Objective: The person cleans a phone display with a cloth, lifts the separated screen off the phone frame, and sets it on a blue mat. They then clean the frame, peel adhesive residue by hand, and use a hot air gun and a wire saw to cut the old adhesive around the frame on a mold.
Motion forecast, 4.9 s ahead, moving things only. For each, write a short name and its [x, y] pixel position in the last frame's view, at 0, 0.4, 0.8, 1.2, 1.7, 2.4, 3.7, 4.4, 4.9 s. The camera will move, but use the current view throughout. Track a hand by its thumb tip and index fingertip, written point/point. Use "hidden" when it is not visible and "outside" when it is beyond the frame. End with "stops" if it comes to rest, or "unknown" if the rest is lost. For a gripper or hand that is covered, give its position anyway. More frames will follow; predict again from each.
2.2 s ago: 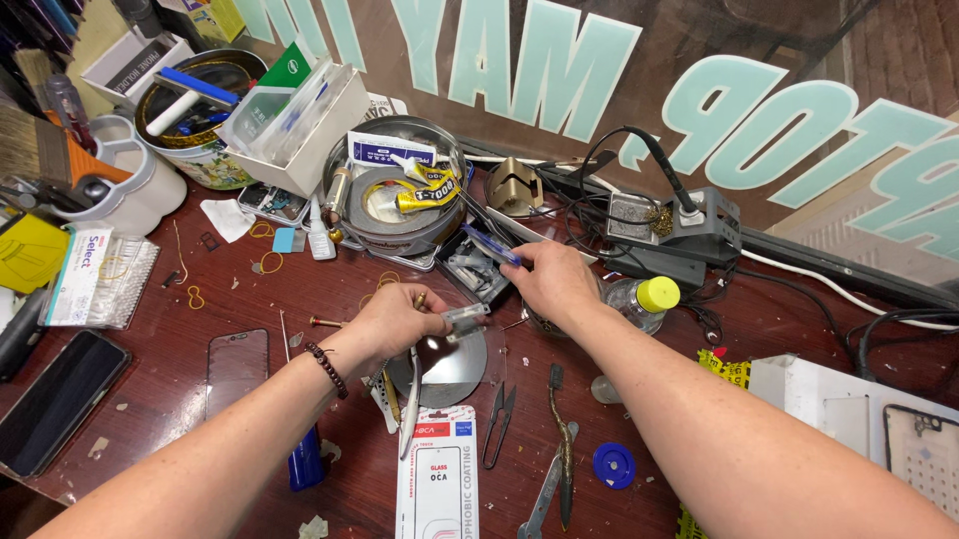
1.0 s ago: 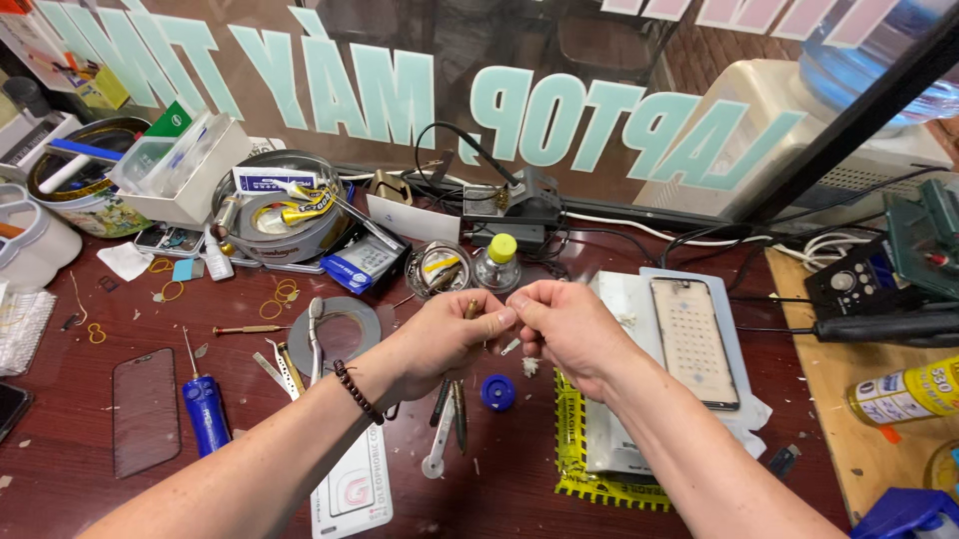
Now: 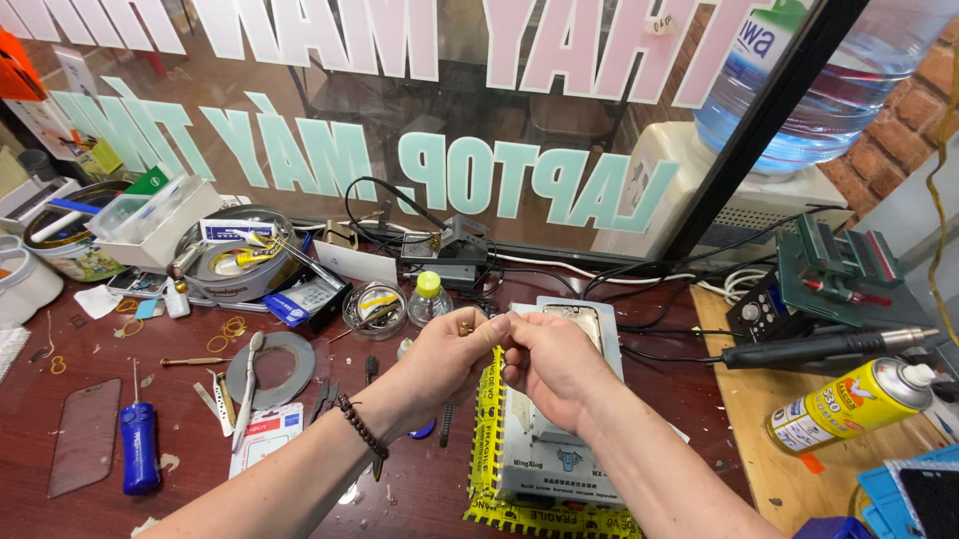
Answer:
metal craft knife handle: [454, 382] [432, 394] [422, 383] [411, 373] [398, 360] [414, 402] [450, 398] [423, 395] [312, 387]
small steel blade: hidden hidden hidden hidden hidden [476, 359] [507, 350] [510, 327] [525, 343]
clear blade sleeve: hidden hidden hidden hidden hidden [471, 363] [489, 385] [471, 355] [344, 371]
left hand: [500, 320]/[486, 346] [473, 332]/[465, 355] [479, 325]/[468, 333] [480, 331]/[469, 335] [459, 324]/[444, 330] [465, 364]/[471, 357] [502, 366]/[499, 360] [472, 356]/[483, 339] [349, 351]/[350, 350]
right hand: [507, 317]/[500, 328] [489, 340]/[483, 329] [481, 345]/[470, 341] [474, 340]/[464, 337] [466, 334]/[455, 329] [485, 352]/[483, 357] [515, 343]/[506, 332] [521, 323]/[519, 316] [538, 337]/[535, 331]

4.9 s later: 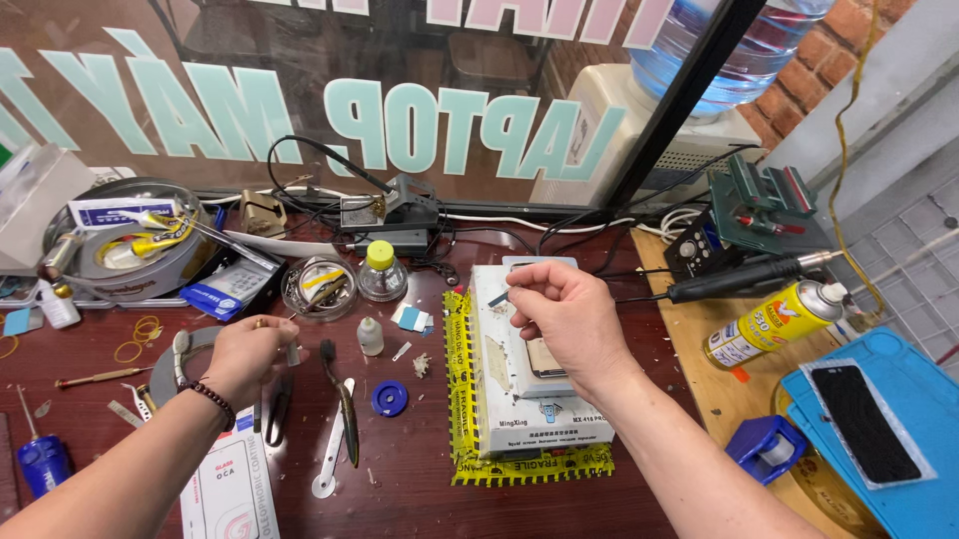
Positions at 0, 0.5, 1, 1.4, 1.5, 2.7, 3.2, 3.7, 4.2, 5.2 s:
metal craft knife handle: [258, 374] [288, 355] [295, 330] [277, 328] [291, 328] [545, 326] [555, 315] [538, 330] [547, 314] [540, 351]
small steel blade: [499, 299] [456, 313] [414, 327] [460, 317] [471, 309] [602, 275] [604, 257] [591, 265] [594, 260] [589, 288]
clear blade sleeve: [292, 352] [352, 313] [349, 304] [304, 341] stops
left hand: [294, 330]/[295, 329] [343, 304]/[347, 289] [345, 287]/[350, 289] [312, 336]/[295, 325] [339, 328]/[334, 320] [561, 302]/[575, 304] [575, 302]/[581, 306] [560, 305]/[564, 313] [566, 296]/[572, 307] [560, 315]/[569, 339]
right hand: [512, 292]/[508, 286] [482, 326]/[470, 300] [427, 337]/[411, 317] [472, 319]/[470, 314] [486, 313]/[486, 307] [617, 268]/[608, 268] [610, 259]/[601, 260] [592, 266]/[585, 269] [596, 263]/[594, 265] [578, 294]/[578, 311]

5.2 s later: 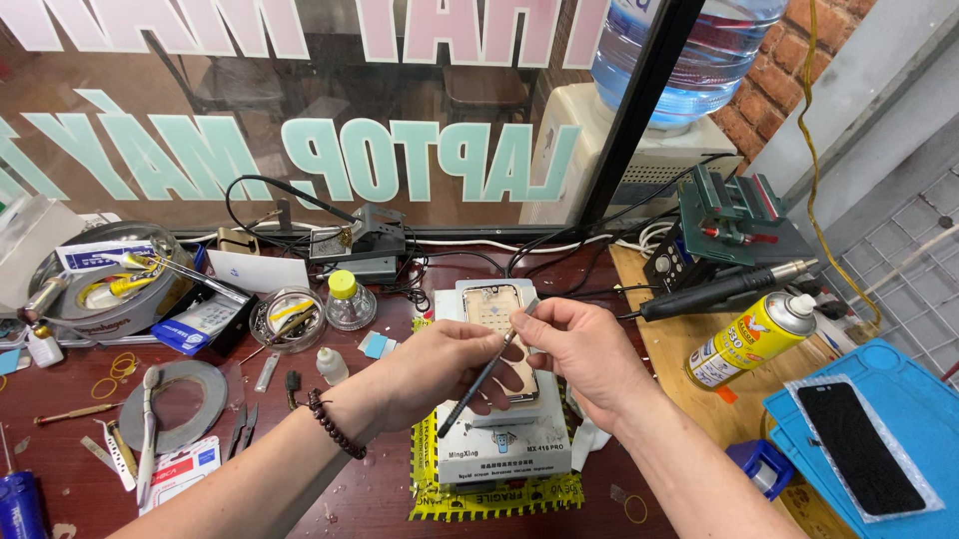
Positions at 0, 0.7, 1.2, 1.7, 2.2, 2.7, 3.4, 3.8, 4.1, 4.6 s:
metal craft knife handle: [479, 377] [475, 366] [478, 369] [479, 390] [587, 372] [552, 369] [562, 361] [571, 366] [569, 361] [550, 333]
small steel blade: [529, 310] [526, 314] [524, 291] [550, 293] [573, 295] [535, 336] [545, 328] [558, 335] [557, 331] [531, 305]
left hand: [499, 339]/[512, 363] [497, 359]/[484, 365] [507, 353]/[493, 354] [512, 360]/[493, 365] [443, 333]/[438, 333] [472, 365]/[459, 324] [496, 335]/[470, 307] [470, 342]/[457, 344] [475, 347]/[463, 349] [462, 362]/[445, 361]
right hand: [517, 317]/[519, 334] [512, 318]/[513, 340] [515, 309]/[505, 325] [513, 319]/[498, 337] [571, 309]/[563, 332] [528, 382]/[540, 375] [542, 366]/[551, 366] [547, 372]/[554, 367] [545, 370]/[547, 364] [531, 345]/[538, 335]

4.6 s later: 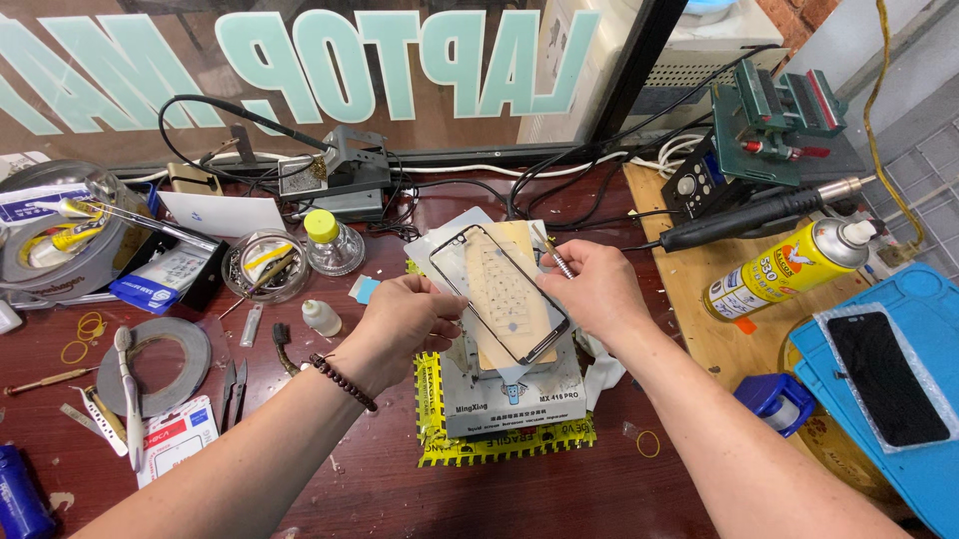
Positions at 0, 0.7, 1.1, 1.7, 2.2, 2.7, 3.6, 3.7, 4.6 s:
black phone frame: [499, 293] [506, 302] [515, 297] [511, 275] [505, 277] stops
metal craft knife handle: [562, 265] [576, 299] [575, 251] [564, 219] [551, 222] [550, 223] [545, 220] [544, 220] [530, 220]
small steel blade: [539, 234] [557, 267] [556, 219] [530, 227] [506, 233] [505, 231] [497, 230] [497, 229] [481, 229]
left hand: [465, 301]/[445, 302] [467, 277]/[450, 258] [553, 292]/[503, 261] [549, 287]/[505, 237] [541, 287]/[499, 235] [540, 287]/[500, 234] [540, 288]/[500, 237] [541, 288]/[499, 236] [540, 287]/[501, 244]
right hand: [541, 279]/[548, 267] [553, 310]/[561, 314] [555, 251]/[561, 252] [544, 235]/[530, 219] [539, 232]/[519, 226] [536, 231]/[517, 226] [526, 229]/[511, 225] [526, 230]/[511, 226] [515, 230]/[493, 224]

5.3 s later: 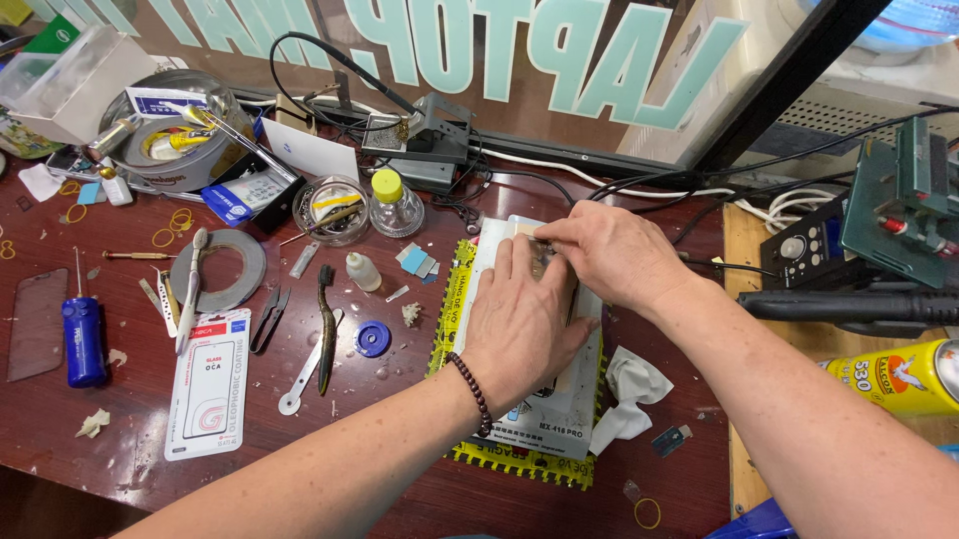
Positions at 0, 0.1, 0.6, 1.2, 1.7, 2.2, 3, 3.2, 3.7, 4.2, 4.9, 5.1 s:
blue rotary glue remover tool: [85, 341] [85, 341] [85, 341] [85, 341] [85, 341] [85, 341] [73, 333] [69, 327] [205, 387] [691, 414] [544, 431] [525, 415]
metal craft knife handle: [577, 246] [596, 220] [625, 265] [594, 238] [579, 215] [483, 233] [421, 370] [400, 395] stops
small steel blade: [529, 237] [540, 239] [583, 248] [559, 213] [553, 197] hidden hidden hidden hidden hidden hidden hidden
left hand: [588, 326]/[558, 264] [588, 328]/[556, 272] [592, 327]/[552, 270] [590, 327]/[555, 264] [590, 327]/[552, 275] [440, 235]/[434, 222] [131, 323]/[81, 316] [136, 311]/[109, 309] [314, 200]/[327, 231] [506, 292]/[498, 300] [542, 162]/[546, 168] [536, 137]/[536, 149]
right hand: [563, 243]/[546, 231] [577, 227]/[566, 209] [602, 269]/[595, 248] [559, 241]/[568, 229] [562, 221]/[566, 221] [468, 197]/[467, 199] [419, 336]/[447, 327] [362, 306]/[379, 278] [333, 337]/[347, 256] [638, 318]/[646, 323] [535, 288]/[533, 323] [521, 278]/[523, 315]

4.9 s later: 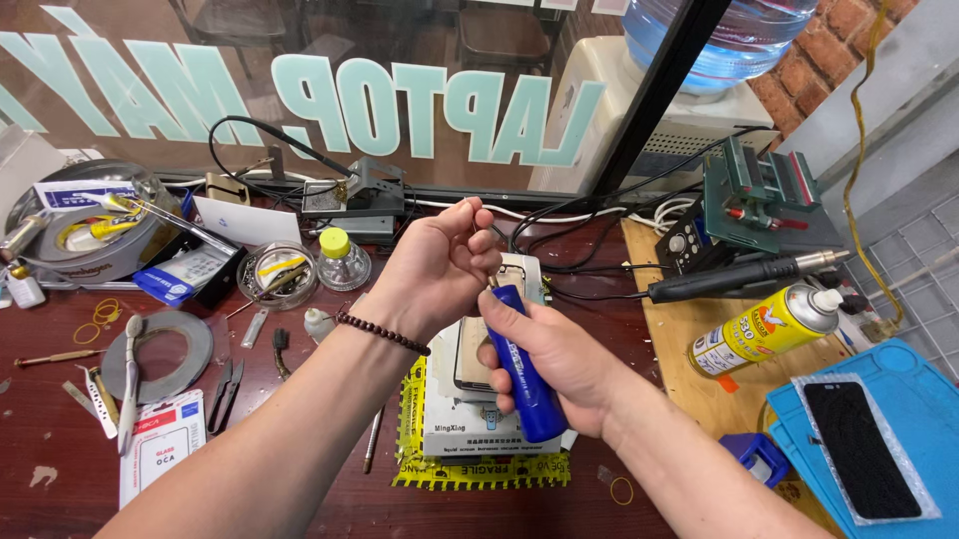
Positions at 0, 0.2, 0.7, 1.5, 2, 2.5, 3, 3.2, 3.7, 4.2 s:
black phone frame: [482, 329] [482, 329] [482, 329] [493, 325] [512, 269] [481, 277] [491, 276] stops
blue rotary glue remover tool: [521, 364] [505, 354] [530, 375] [550, 337] [563, 316] [593, 414] [574, 421] stops
left hand: [470, 200]/[474, 203] [462, 181]/[464, 190] [413, 164]/[422, 174] [461, 345]/[452, 349] [480, 306]/[495, 305] [451, 297]/[454, 293] stops
right hand: [487, 291]/[489, 324] [475, 284]/[480, 318] [488, 326]/[501, 349] [518, 333]/[533, 319] [533, 280]/[552, 278] [550, 360]/[541, 337] [521, 386]/[508, 340] [519, 384]/[504, 339] [520, 379]/[509, 336] [526, 372]/[517, 333]

